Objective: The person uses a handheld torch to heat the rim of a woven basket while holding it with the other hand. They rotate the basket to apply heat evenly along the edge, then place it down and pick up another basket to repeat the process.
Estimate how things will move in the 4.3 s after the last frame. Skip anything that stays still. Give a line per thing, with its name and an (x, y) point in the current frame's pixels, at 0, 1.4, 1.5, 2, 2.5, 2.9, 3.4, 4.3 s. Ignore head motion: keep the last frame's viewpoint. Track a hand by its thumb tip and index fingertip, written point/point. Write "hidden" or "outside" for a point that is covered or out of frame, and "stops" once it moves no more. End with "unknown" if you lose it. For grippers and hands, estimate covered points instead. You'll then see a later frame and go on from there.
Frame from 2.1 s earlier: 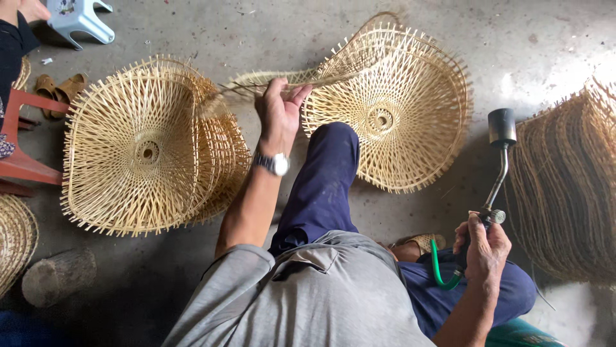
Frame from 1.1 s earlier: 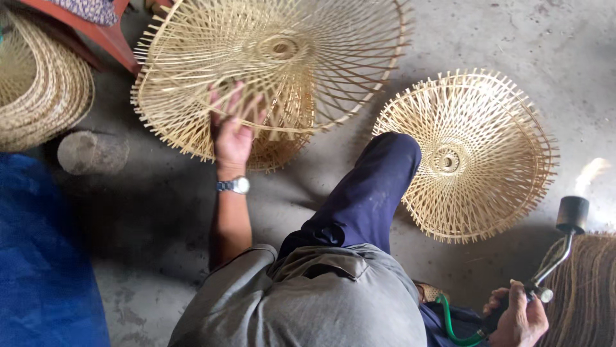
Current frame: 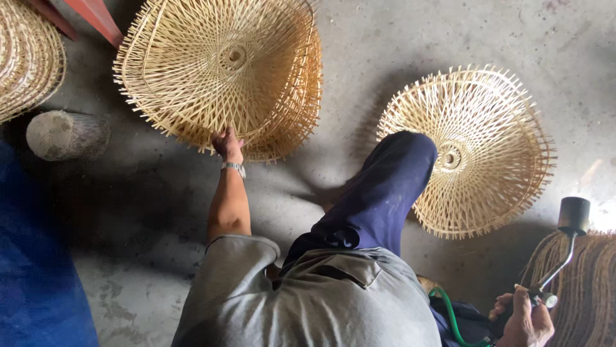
gas torch with green hose: (549, 276) (553, 270) (552, 272) (543, 268) (539, 266) (530, 256) (531, 265) (542, 301)
woven bamboo basket: (234, 57) (212, 54) (214, 51) (204, 63) (201, 63) (205, 72) (217, 62) (269, 82)
left hand: (229, 123)/(213, 127) (186, 88)/(173, 80) (173, 90)/(163, 81) (189, 125)/(179, 121) (217, 133)/(216, 135) (255, 142)/(254, 150) (268, 127)/(274, 132) (442, 146)/(442, 139)
right hand: (520, 290)/(513, 291) (523, 287)/(516, 290) (521, 288)/(517, 289) (514, 285)/(509, 288) (515, 282)/(507, 283) (506, 274)/(500, 274) (505, 278)/(498, 281) (512, 304)/(510, 302)

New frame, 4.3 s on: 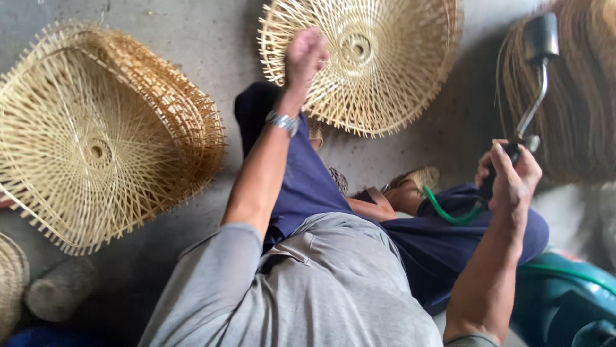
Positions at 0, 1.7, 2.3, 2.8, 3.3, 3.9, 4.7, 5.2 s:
gas torch with green hose: (526, 120) (543, 151) (566, 123) (564, 116) (585, 144) (585, 147) (594, 147) (593, 147)
woven bamboo basket: (357, 49) hidden (412, 42) (407, 41) (380, 56) (366, 51) (340, 50) (338, 55)
right hand: (496, 147)/(495, 145) (505, 165)/(505, 164) (529, 155)/(514, 156) (542, 164)/(525, 163) (547, 175)/(525, 184) (550, 182)/(527, 189) (567, 187)/(541, 202) (566, 178)/(539, 196)

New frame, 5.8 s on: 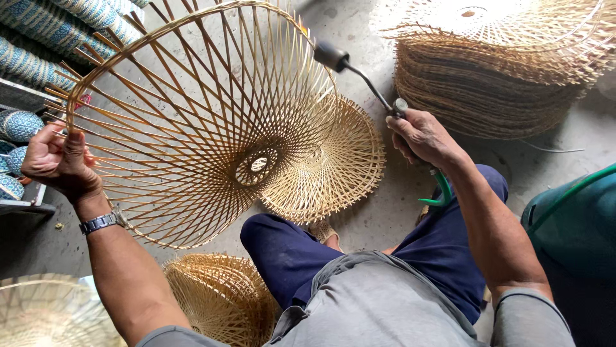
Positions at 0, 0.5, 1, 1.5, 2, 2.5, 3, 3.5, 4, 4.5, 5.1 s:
gas torch with green hose: (380, 98) (377, 99) (378, 106) (366, 108) (356, 118) (367, 102) (379, 108) (377, 118) (364, 131) (345, 152) (366, 126)
woven bamboo basket: (257, 165) (255, 168) (251, 161) (249, 156) (248, 148) (246, 157) (244, 153) (242, 138) (228, 108) (210, 70) (209, 81)
left hand: (78, 131)/(73, 129) (76, 135)/(71, 133) (59, 136)/(56, 140) (50, 141)/(50, 146) (58, 140)/(52, 140) (49, 146)/(45, 148) (39, 150)/(33, 149) (23, 143)/(35, 153) outside/(9, 151) outside/(10, 150) outside/(4, 146)
right hand: (392, 120)/(398, 138) (388, 118)/(395, 139) (389, 128)/(395, 147) (384, 137)/(390, 152) (372, 148)/(374, 156) (379, 122)/(386, 137) (390, 131)/(398, 149) (384, 136)/(390, 152) (374, 151)/(382, 166) (360, 165)/(368, 179) (372, 148)/(379, 166)

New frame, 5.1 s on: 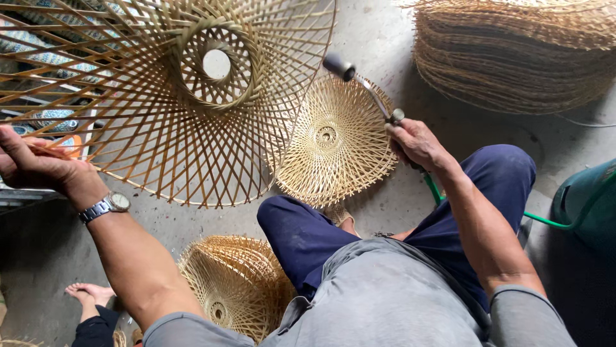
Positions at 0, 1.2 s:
gas torch with green hose: (381, 104) (381, 80)
woven bamboo basket: (216, 65) (249, 88)
left hand: (5, 125)/(29, 141) (42, 127)/(54, 135)
right hand: (387, 128)/(395, 147) (390, 108)/(396, 127)

